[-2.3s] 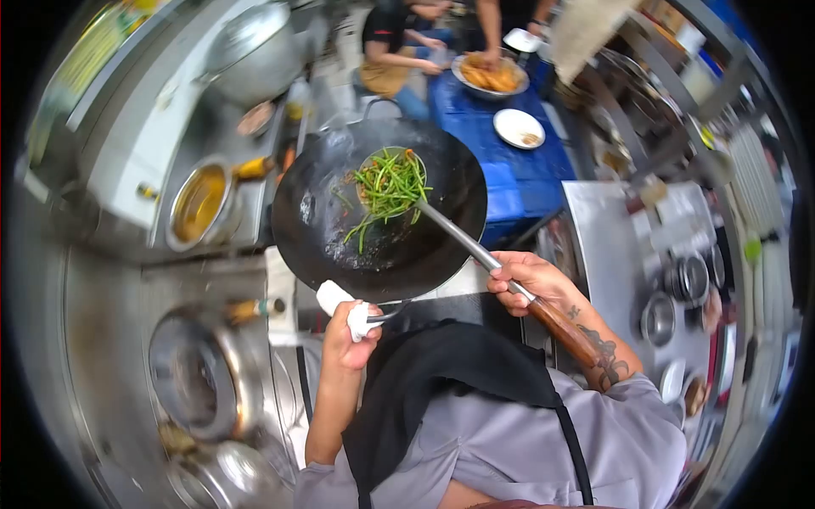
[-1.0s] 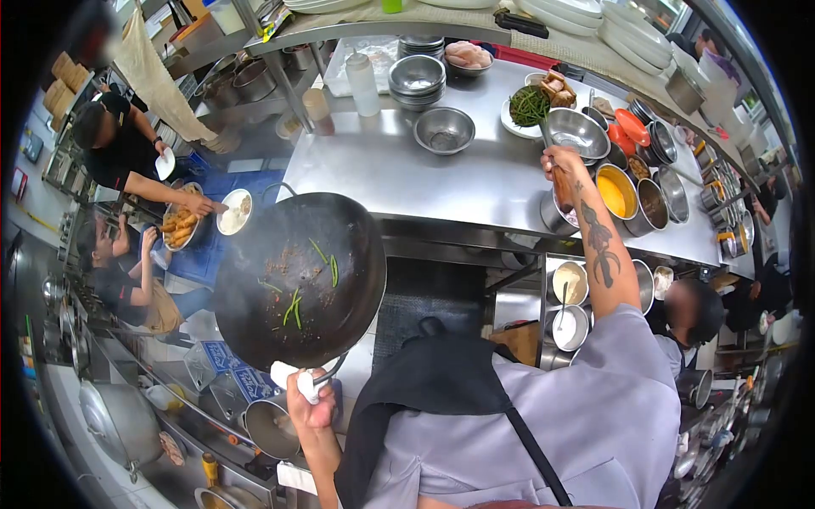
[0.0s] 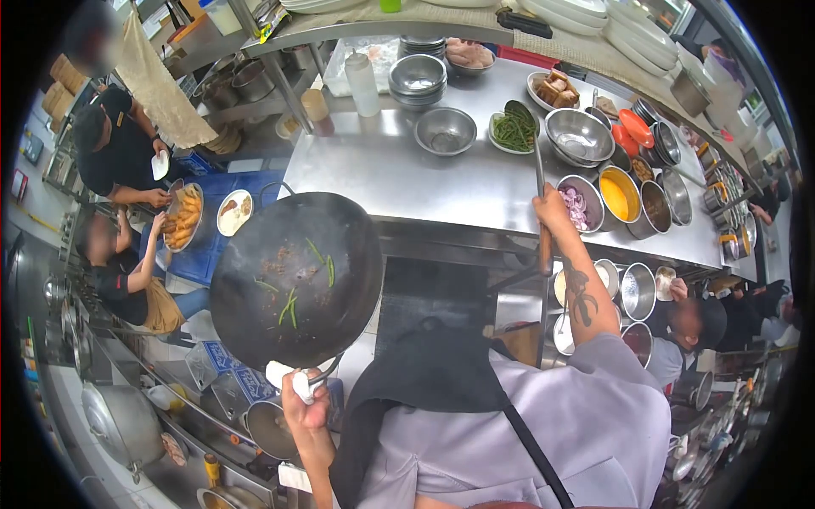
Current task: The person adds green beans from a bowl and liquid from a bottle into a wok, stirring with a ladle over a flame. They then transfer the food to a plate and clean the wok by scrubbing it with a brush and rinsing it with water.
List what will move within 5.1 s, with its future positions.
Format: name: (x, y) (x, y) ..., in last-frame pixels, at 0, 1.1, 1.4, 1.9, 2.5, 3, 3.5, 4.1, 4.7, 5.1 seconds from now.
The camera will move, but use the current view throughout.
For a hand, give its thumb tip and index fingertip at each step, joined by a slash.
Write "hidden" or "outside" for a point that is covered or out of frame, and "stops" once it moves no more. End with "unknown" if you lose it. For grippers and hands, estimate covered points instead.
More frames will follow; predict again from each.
black wok: (295, 280) (308, 274) (310, 275) (301, 277) (276, 292) (253, 309) (224, 314) (259, 329) (239, 332) (243, 337)
metal ladle with wooden handle: (540, 178) (548, 176) (554, 178) (551, 178) (345, 263) (326, 305) (311, 311) (295, 351) (308, 311) (296, 362)
white folded cloth: (292, 380) (297, 375) (297, 377) (294, 376) (292, 374) (281, 379) (274, 378) (288, 390) (277, 393) (279, 395)
small bunch of green beans: (295, 293) (304, 285) (305, 287) (292, 293) (262, 306) (242, 327) (220, 333) (227, 373) (236, 341) (230, 370)
left hand: (292, 370)/(297, 370) (300, 365)/(306, 368) (301, 367)/(306, 369) (297, 367)/(303, 370) (297, 367)/(302, 370) (284, 371)/(288, 371) (279, 371)/(278, 369) (289, 383)/(293, 381) (282, 388)/(284, 385) (283, 390)/(285, 386)
right hand: (538, 197)/(541, 193) (553, 206)/(558, 183) (558, 205)/(563, 182) (554, 210)/(558, 188) (370, 290)/(362, 264) (353, 325)/(342, 301) (330, 332)/(330, 328) (317, 350)/(310, 356) (328, 326)/(325, 323) (319, 369)/(317, 369)

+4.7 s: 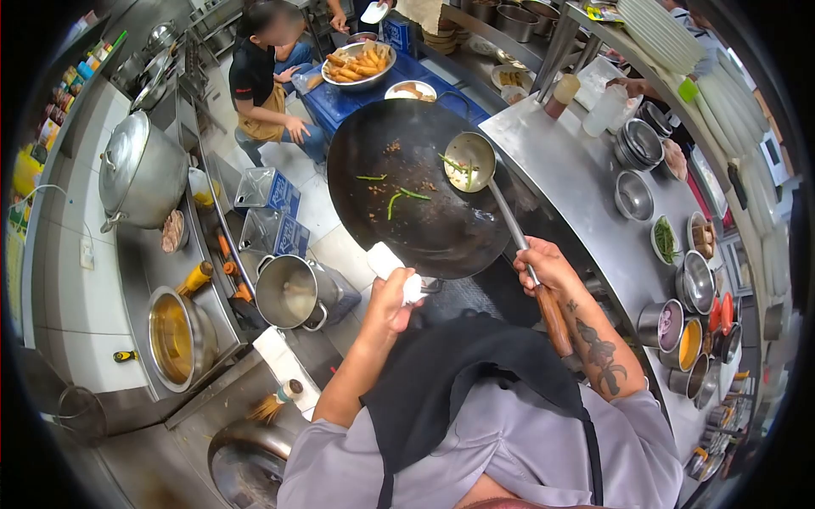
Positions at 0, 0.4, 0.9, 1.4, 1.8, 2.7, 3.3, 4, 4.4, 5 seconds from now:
black wok: (418, 188) (415, 195) (415, 217) (417, 206) (418, 212) (400, 208) (408, 205) (423, 218) (445, 214) (446, 216)
metal ladle with wooden handle: (512, 229) (473, 259) (463, 269) (463, 241) (453, 260) (455, 257) (466, 244) (475, 267) (631, 258) (674, 286)
white folded cloth: (396, 270) (394, 274) (388, 284) (393, 283) (387, 281) (381, 283) (387, 281) (389, 281) (385, 286) (384, 288)
small bunch of green beans: (405, 192) (386, 211) (379, 231) (410, 189) (368, 219) (375, 218) (407, 196) (386, 226) (600, 160) (686, 240)
left hand: (410, 270)/(410, 269) (406, 272)/(407, 270) (399, 279)/(401, 281) (405, 280)/(408, 278) (399, 277)/(401, 279) (390, 278)/(393, 279) (397, 277)/(399, 279) (398, 277)/(400, 280) (393, 279)/(397, 284) (392, 278)/(394, 281)
right hand: (519, 255)/(515, 250) (494, 283)/(487, 281) (496, 283)/(476, 284) (472, 266)/(470, 265) (484, 276)/(465, 276) (477, 269)/(466, 271) (478, 273)/(471, 267) (509, 286)/(491, 286) (638, 287)/(629, 274) (665, 301)/(673, 293)

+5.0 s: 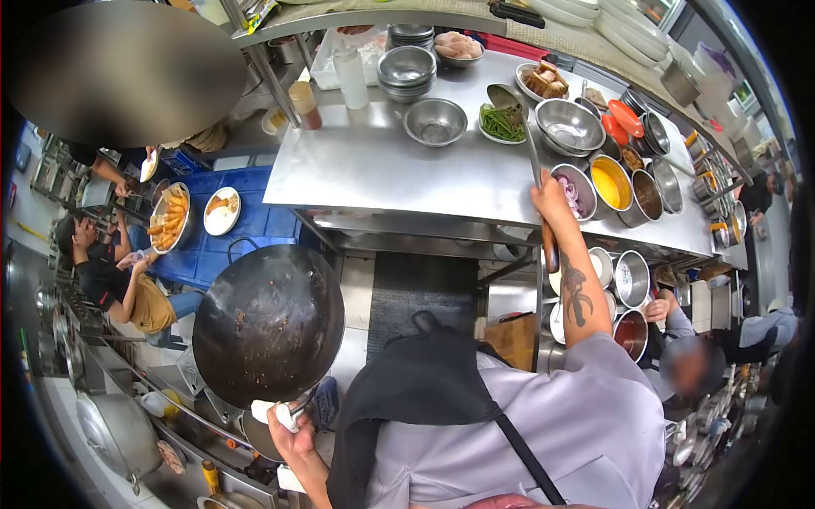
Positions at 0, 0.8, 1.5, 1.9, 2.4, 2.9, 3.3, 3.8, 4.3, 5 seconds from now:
black wok: (269, 326) (272, 330) (247, 355) (230, 432) outside outside outside stops
metal ladle with wooden handle: (535, 165) (540, 164) (331, 294) (263, 397) outside outside outside outside outside outside
white folded cloth: (275, 414) (276, 418) (266, 443) (298, 508) outside outside outside outside outside (493, 508)
left hand: (273, 402)/(277, 403) (274, 407)/(277, 407) (265, 435)/(268, 435) (292, 501)/(294, 496) outside outside outside outside outside outside
right hand: (537, 188)/(540, 171) (542, 193)/(548, 172) (384, 330)/(373, 315) (317, 371)/(293, 370) (323, 475)/(308, 487) outside outside outside outside outside

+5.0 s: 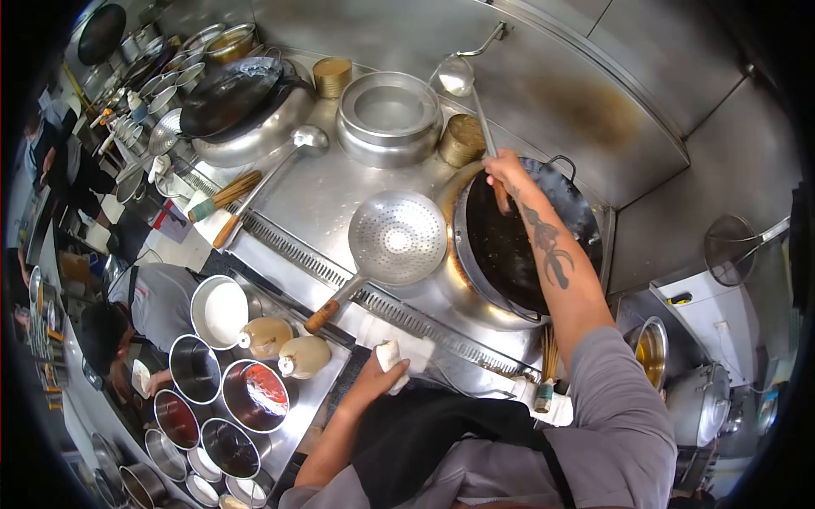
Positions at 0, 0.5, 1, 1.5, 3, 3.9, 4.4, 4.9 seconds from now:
metal ladle with wooden handle: (485, 131) (421, 140) (535, 188) (595, 282) (421, 139) (586, 254) (620, 318) (586, 371)
white folded cloth: (391, 361) (374, 378) (425, 347) (517, 314) (363, 364) (426, 370) (463, 380) (498, 381)
left hand: (405, 364)/(395, 351) (389, 379)/(380, 372) (419, 324)/(439, 339) (522, 296)/(527, 308) (381, 375)/(364, 354) (442, 382)/(431, 355) (476, 384)/(472, 373) (513, 384)/(504, 372)
right hand: (483, 161)/(486, 164) (429, 143)/(425, 146) (556, 205)/(534, 199) (585, 316)/(578, 304) (419, 155)/(422, 160) (600, 264)/(587, 263) (589, 360)/(595, 347) (561, 403)/(573, 393)

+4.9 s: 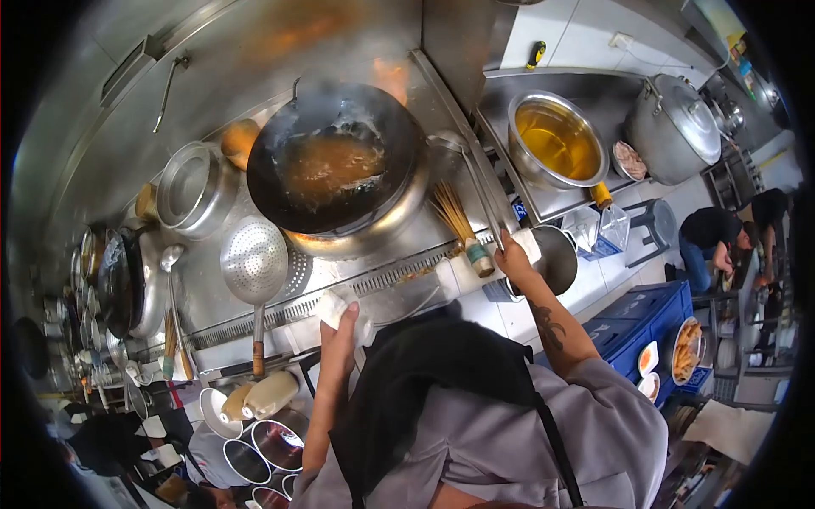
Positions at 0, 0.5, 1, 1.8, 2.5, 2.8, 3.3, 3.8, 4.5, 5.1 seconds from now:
white folded cloth: (341, 313) (345, 311) (318, 331) (297, 382) (292, 397) (297, 406) (287, 382) (294, 379) (287, 364) (299, 378)
bamboo wok brush: (462, 230) (464, 219) (402, 164) (298, 176) (288, 142) (314, 176) (338, 136) (284, 165) (348, 139) (273, 192)
left hand: (352, 307)/(349, 298) (356, 306)/(348, 295) (330, 323)/(322, 311) (299, 378)/(295, 369) (295, 390)/(290, 386) (300, 400)/(292, 395) (294, 377)/(287, 369) (304, 375)/(295, 366) (300, 359)/(286, 351) (293, 378)/(301, 370)
right hand: (499, 251)/(503, 232) (470, 244)/(478, 235) (454, 192)/(454, 178) (349, 178)/(354, 166) (324, 150)/(330, 142) (349, 167)/(351, 159) (380, 146)/(385, 136) (321, 174)/(327, 165) (384, 149)/(388, 139) (318, 200)/(322, 193)

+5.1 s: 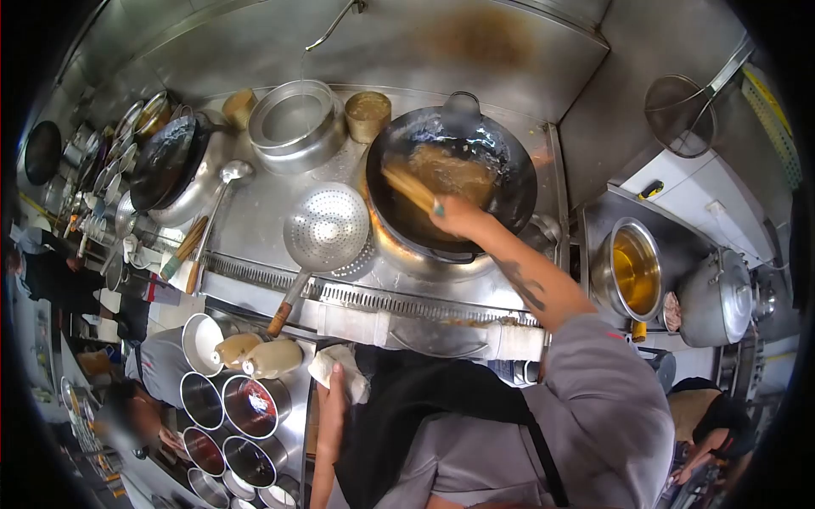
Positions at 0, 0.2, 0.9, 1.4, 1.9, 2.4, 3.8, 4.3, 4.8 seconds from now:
black wok: (451, 179) (451, 179) (451, 179) (451, 179) (452, 182) (452, 202) (475, 194) (506, 199) (454, 199)
white folded cloth: (337, 369) (332, 363) (359, 364) (405, 324) (440, 255) (411, 282) (464, 261) (520, 256) (397, 245)
bamboo wok brush: (415, 190) (472, 207) (448, 167) (523, 209) (531, 320) (591, 281) (496, 204) (574, 189) (560, 246)
left hand: (335, 368)/(340, 361) (335, 362)/(337, 354) (356, 358)/(360, 349) (384, 298)/(414, 305) (447, 243)/(451, 246) (428, 278)/(427, 275) (485, 267)/(474, 260) (532, 278)/(506, 247) (415, 248)/(392, 234)
right hand: (439, 218)/(443, 213) (488, 217)/(494, 211) (461, 193)/(465, 191) (540, 242)/(542, 227) (539, 329)/(529, 335) (595, 309)/(586, 305) (501, 224)/(492, 226) (578, 199)/(563, 203) (559, 285)/(564, 272)

